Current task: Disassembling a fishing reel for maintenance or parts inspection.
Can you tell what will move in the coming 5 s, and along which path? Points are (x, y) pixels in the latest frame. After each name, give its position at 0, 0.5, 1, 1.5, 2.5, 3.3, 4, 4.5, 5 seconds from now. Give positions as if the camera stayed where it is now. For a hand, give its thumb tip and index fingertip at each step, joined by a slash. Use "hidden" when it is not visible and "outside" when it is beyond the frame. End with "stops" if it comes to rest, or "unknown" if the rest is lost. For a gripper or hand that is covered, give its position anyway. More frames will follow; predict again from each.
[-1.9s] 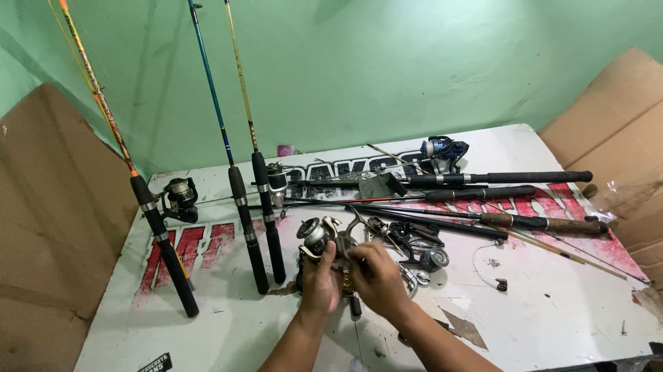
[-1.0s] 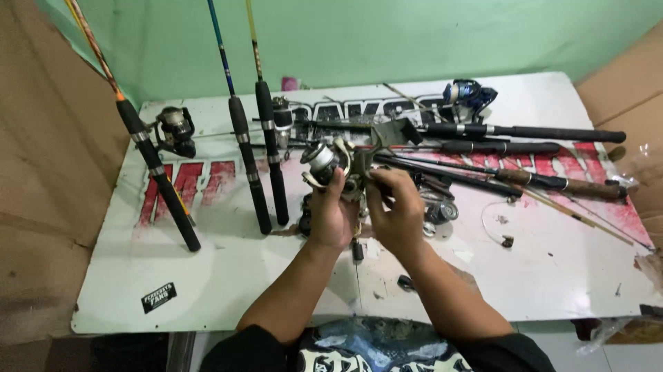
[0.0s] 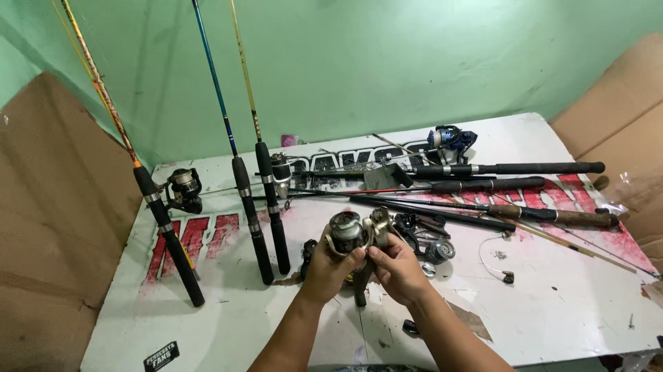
silver spinning reel body: (365, 240) (350, 238) (341, 242) (335, 240) (335, 239) (336, 241) (332, 256) stops
reel spool and rotor assembly: (346, 230) (327, 224) (323, 221) (321, 218) (325, 214) (327, 217) (333, 230) stops
gray-brown sandpaper piece: (364, 274) (361, 252) (360, 252) (354, 250) (346, 258) (347, 257) (355, 241) (352, 252) (350, 252)
left hand: (366, 254)/(354, 223) (334, 237)/(321, 208) (331, 235)/(320, 208) (328, 233)/(325, 213) (324, 226)/(331, 212) (324, 229)/(334, 222) (315, 224)/(333, 211) (314, 231)/(336, 211) (313, 232)/(335, 217)
right hand: (367, 250)/(366, 237) (355, 256)/(353, 238) (354, 258)/(352, 245) (352, 259)/(348, 250) (350, 267)/(349, 258) (352, 265)/(350, 256) (352, 245)/(355, 243) (349, 257)/(347, 249) (347, 257)/(346, 252)

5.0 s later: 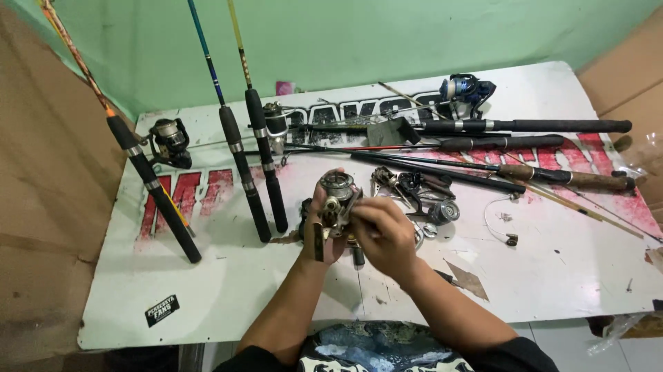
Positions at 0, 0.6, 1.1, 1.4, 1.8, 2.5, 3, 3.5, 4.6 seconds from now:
reel spool and rotor assembly: (338, 188) (338, 192) (340, 193) (342, 192) (341, 189) (338, 189) (343, 190) (329, 185) (314, 190)
gray-brown sandpaper piece: (354, 210) (377, 220) (380, 227) (381, 229) (360, 219) (364, 242) (365, 236) (364, 226) (360, 210)
left hand: (316, 187)/(339, 172) (309, 188)/(341, 180) (308, 192)/(339, 185) (310, 188)/(340, 189) (320, 177)/(350, 183) (322, 184)/(333, 172) (323, 189)/(333, 176) (319, 189)/(319, 175) (328, 193)/(303, 180)
right hand: (351, 214)/(351, 209) (357, 209)/(355, 204) (359, 212)/(356, 206) (357, 212)/(356, 206) (352, 218)/(349, 214) (348, 222)/(346, 218) (352, 217)/(349, 212) (371, 208)/(367, 204) (349, 225)/(365, 193)

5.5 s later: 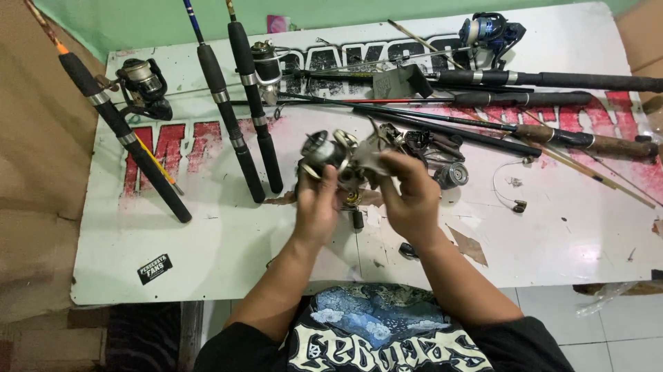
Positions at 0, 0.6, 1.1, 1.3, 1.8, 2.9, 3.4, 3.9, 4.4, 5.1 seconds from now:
silver spinning reel body: (348, 165) (351, 173) (354, 176) (336, 186) (333, 184) (338, 192) (315, 172) (338, 172) (334, 170) (330, 152)
reel spool and rotor assembly: (323, 153) (327, 160) (338, 165) (364, 170) (376, 166) (382, 188) (411, 166) (399, 174) (392, 179) (392, 179)
gray-brown sandpaper piece: (370, 155) (361, 191) (390, 202) stops
left hand: (331, 167)/(326, 151) (322, 178)/(323, 165) (332, 182)/(328, 155) (345, 190)/(344, 161) (351, 191)/(346, 169) (370, 211)/(358, 173) (335, 173)/(327, 159) (338, 171)/(335, 154) (330, 168)/(330, 151) (331, 164)/(317, 136)
right hand: (375, 171)/(382, 150) (360, 195)/(354, 182) (388, 178)/(392, 159) (358, 194)/(366, 150) (364, 179)/(367, 147) (363, 211)/(362, 176) (392, 191)/(395, 156) (395, 188)/(401, 164) (410, 160)/(416, 147) (411, 151)/(420, 137)

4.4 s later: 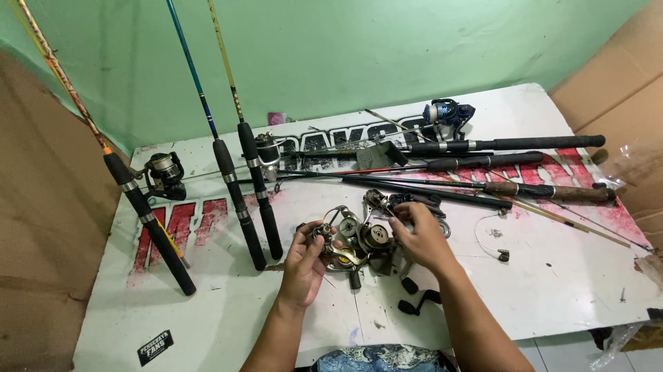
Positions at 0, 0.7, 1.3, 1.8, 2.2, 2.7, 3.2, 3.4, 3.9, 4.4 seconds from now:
silver spinning reel body: (322, 238) (317, 223) (327, 234) (298, 233) (297, 235) (292, 235) (290, 233) (304, 238) (320, 244) (260, 245)
reel spool and rotor assembly: (376, 237) (376, 237) (376, 237) (376, 237) (357, 241) (371, 242) (366, 237) stops
left hand: (319, 237)/(318, 221) (318, 233)/(305, 210) (341, 250)/(324, 223) (300, 238)/(289, 217) (300, 241)/(290, 221) (290, 239)/(282, 222) (287, 238)/(279, 221) (309, 244)/(298, 224) (335, 257)/(324, 230) (257, 245)/(247, 229)
right hand: (391, 223)/(394, 212) (389, 215)/(394, 203) (358, 222)/(357, 218) (373, 234)/(368, 220) (357, 247)/(358, 228) (337, 262)/(339, 257) (366, 238)/(364, 228) (372, 227)/(370, 215) (356, 229)/(356, 224) (325, 253)/(318, 242)

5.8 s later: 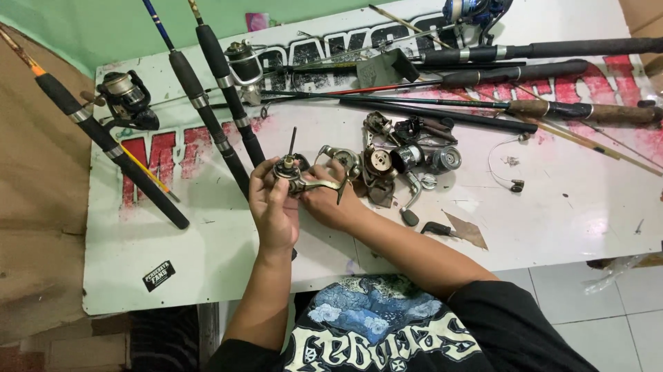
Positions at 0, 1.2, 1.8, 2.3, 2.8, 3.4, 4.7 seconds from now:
silver spinning reel body: (289, 174) (300, 175) (308, 173) (336, 176) (341, 183) (333, 182) (329, 192)
teal-backed sandpaper piece: (438, 128) (422, 123) (433, 124) (335, 152) (355, 153) (356, 183) (351, 187)
left hand: (281, 178)/(272, 160) (295, 177)/(292, 159) (307, 177)/(297, 160) (346, 191)/(333, 163) (351, 198)/(342, 169) (343, 187)/(338, 167) (349, 185)/(344, 177)
right hand: (299, 192)/(305, 193) (426, 133)/(427, 118) (439, 140)/(445, 128) (355, 162)/(348, 146) (365, 164)/(365, 149) (353, 191)/(356, 175) (367, 180)/(353, 175)

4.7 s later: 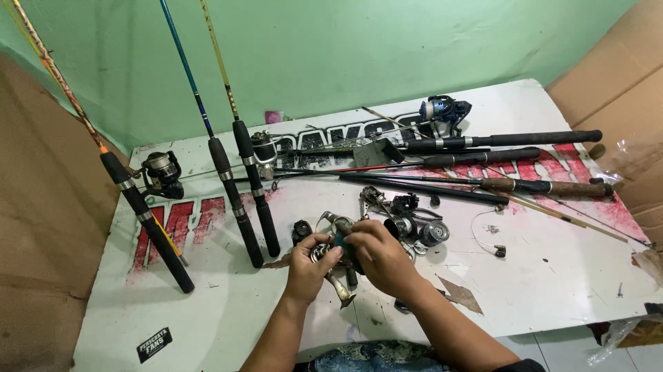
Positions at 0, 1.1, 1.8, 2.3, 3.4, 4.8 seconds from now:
teal-backed sandpaper piece: (345, 246) (358, 249) (346, 236) (345, 237) (357, 232) (357, 228)
left hand: (342, 249)/(337, 243) (352, 260)/(345, 250) (343, 244)/(338, 240) (338, 244)/(333, 240) (341, 240)/(336, 239) (349, 249)/(339, 244)
right hand: (358, 244)/(346, 239) (361, 235)/(360, 223) (351, 254)/(354, 229) (351, 254)/(348, 214) (348, 249)/(350, 219) (356, 245)/(365, 239)

